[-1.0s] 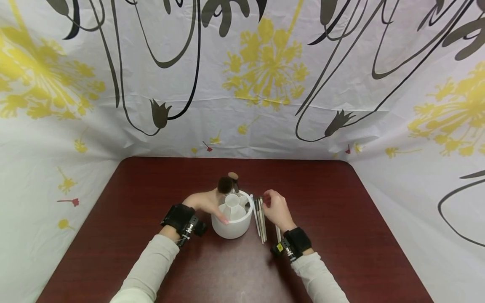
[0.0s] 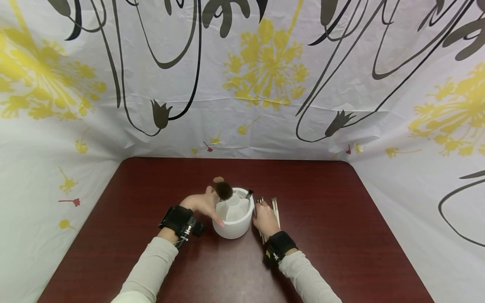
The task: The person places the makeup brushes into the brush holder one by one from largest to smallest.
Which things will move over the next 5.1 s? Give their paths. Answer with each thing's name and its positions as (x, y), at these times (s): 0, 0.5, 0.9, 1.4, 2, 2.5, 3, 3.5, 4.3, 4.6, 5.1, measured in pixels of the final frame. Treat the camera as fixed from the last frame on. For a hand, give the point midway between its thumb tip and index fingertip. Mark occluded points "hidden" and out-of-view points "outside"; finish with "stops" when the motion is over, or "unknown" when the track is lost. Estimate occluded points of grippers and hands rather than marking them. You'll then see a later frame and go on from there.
white-tipped lavender makeup brush: (255, 210) (255, 207) (255, 206) (256, 204) (263, 195) (262, 187) (260, 188) (256, 185) (253, 194) (251, 195) (247, 204)
right hand: (258, 214) (259, 216) (259, 216) (261, 212) (268, 203) (266, 196) (263, 194) (259, 191) (256, 197) stops

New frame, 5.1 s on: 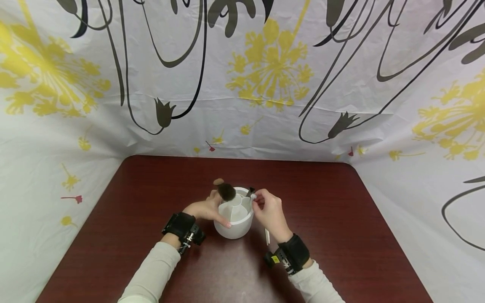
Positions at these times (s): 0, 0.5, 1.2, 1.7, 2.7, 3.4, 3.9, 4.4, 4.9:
slim cream-handled makeup brush: hidden hidden hidden hidden (282, 219) (283, 219) (283, 212) (278, 200) (272, 193)
right hand: (257, 199) (272, 191) (270, 199) (272, 205) (284, 210) (284, 209) (284, 204) (281, 193) (277, 186)

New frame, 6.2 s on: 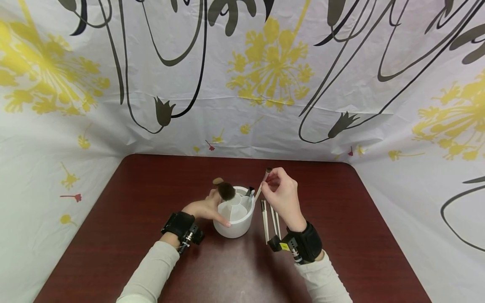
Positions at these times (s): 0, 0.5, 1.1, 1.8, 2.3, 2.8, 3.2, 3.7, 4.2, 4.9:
slim cream-handled makeup brush: (260, 189) (257, 191) (255, 196) (253, 198) (250, 211) stops
right hand: (269, 181) (267, 183) (264, 189) (261, 192) (266, 187) (278, 188) (283, 196) (282, 207) (281, 214) (281, 214)

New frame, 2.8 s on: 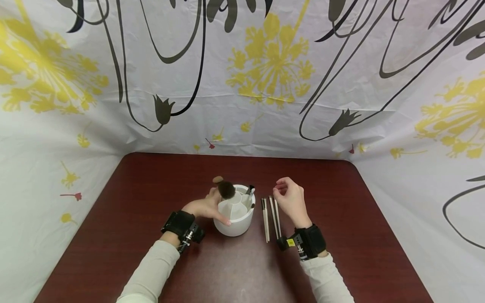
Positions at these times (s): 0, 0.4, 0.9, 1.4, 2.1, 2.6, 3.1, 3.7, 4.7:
cream makeup brush with rounded brown tip: (278, 219) (278, 219) (278, 219) (279, 219) (280, 219) (282, 218) (283, 210) (276, 194) (270, 185)
right hand: (278, 187) (283, 194) (282, 205) (281, 213) (282, 213) (283, 213) (284, 204) (280, 191) (275, 183)

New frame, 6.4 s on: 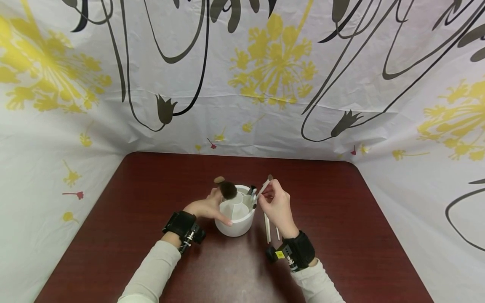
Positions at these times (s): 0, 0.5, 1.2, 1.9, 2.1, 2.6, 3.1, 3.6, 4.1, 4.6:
thin cream makeup brush with small tip: (277, 231) (277, 231) (277, 231) (277, 231) (278, 214) (276, 211) (277, 212) (279, 208) (273, 193) (269, 182)
right hand: (264, 192) (262, 194) (271, 191) (277, 209) (276, 211) (277, 214) (279, 215) (279, 211) (279, 202) (279, 198)

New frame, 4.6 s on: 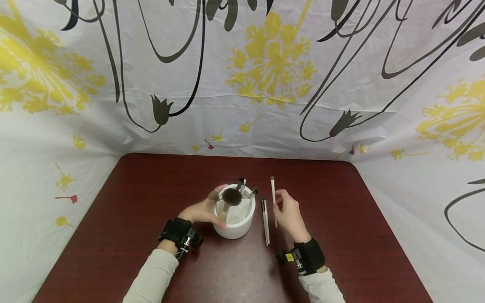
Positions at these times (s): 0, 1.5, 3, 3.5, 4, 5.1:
thin cream makeup brush with small tip: (274, 201) (270, 191) (261, 194) (258, 197) (254, 202) (250, 207)
right hand: (278, 200) (274, 191) (266, 194) (263, 198) stops

